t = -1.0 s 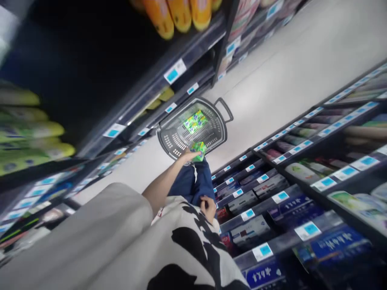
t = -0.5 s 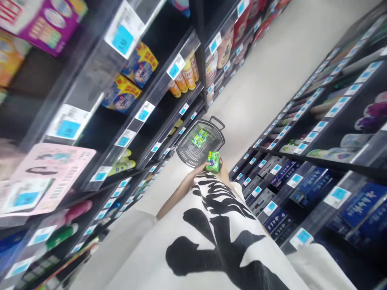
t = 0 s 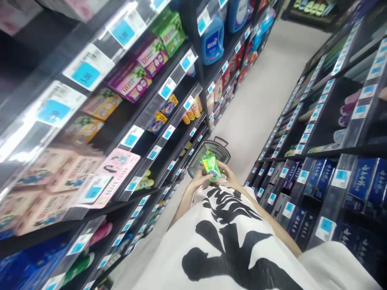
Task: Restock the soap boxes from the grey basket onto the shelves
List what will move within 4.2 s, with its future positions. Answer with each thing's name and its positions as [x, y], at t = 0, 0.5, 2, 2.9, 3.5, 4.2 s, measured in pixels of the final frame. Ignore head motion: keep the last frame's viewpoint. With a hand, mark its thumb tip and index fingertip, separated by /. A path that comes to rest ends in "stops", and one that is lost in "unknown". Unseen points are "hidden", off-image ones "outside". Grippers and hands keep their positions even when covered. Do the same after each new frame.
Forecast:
green soap box: [211, 165] [223, 173] [223, 171] [163, 163] [126, 157] [125, 161]
left hand: [213, 174]/[212, 168] [216, 181]/[221, 168] [222, 178]/[221, 165] unknown
right hand: [214, 183]/[216, 163] [227, 173]/[230, 163] [218, 177]/[227, 170] [231, 167]/[231, 167] [229, 168]/[228, 168] [229, 168]/[227, 169]

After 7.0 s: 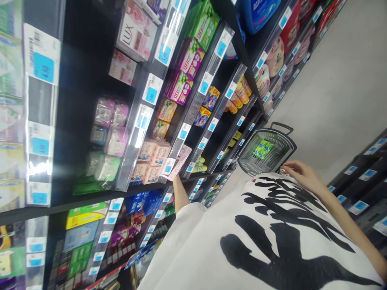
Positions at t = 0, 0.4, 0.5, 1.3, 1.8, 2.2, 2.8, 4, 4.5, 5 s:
right hand: [283, 168]/[283, 167] [286, 169]/[286, 168] [288, 169]/[288, 169] [281, 170]/[283, 169] [280, 170]/[281, 169] [284, 172]/[285, 171] [284, 172]/[286, 172] [265, 160]/[265, 159] [269, 159]/[273, 156] [266, 155]/[267, 152]

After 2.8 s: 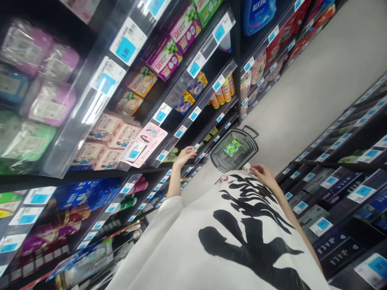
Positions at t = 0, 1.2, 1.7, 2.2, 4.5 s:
green soap box: [232, 151] [232, 151] [232, 151] [232, 151] [241, 167]
left hand: [197, 151]/[196, 148] [230, 187]/[228, 185] [224, 158]/[225, 158] [233, 159]/[233, 157] [242, 175]/[238, 169]
right hand: [250, 168]/[251, 168] [235, 157]/[235, 156] [238, 157]/[240, 155] [235, 153]/[236, 150] [241, 166]/[241, 169]

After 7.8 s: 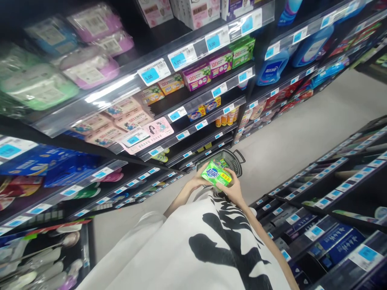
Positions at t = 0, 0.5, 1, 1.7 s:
green soap box: [216, 175] [214, 175] [207, 182] [195, 172]
left hand: [213, 184]/[215, 167] [215, 185]/[217, 165] [204, 180]/[203, 178] [153, 142]/[156, 141]
right hand: [217, 184]/[224, 170] [223, 185]/[221, 179] [209, 182]/[211, 174] [196, 173]/[199, 169]

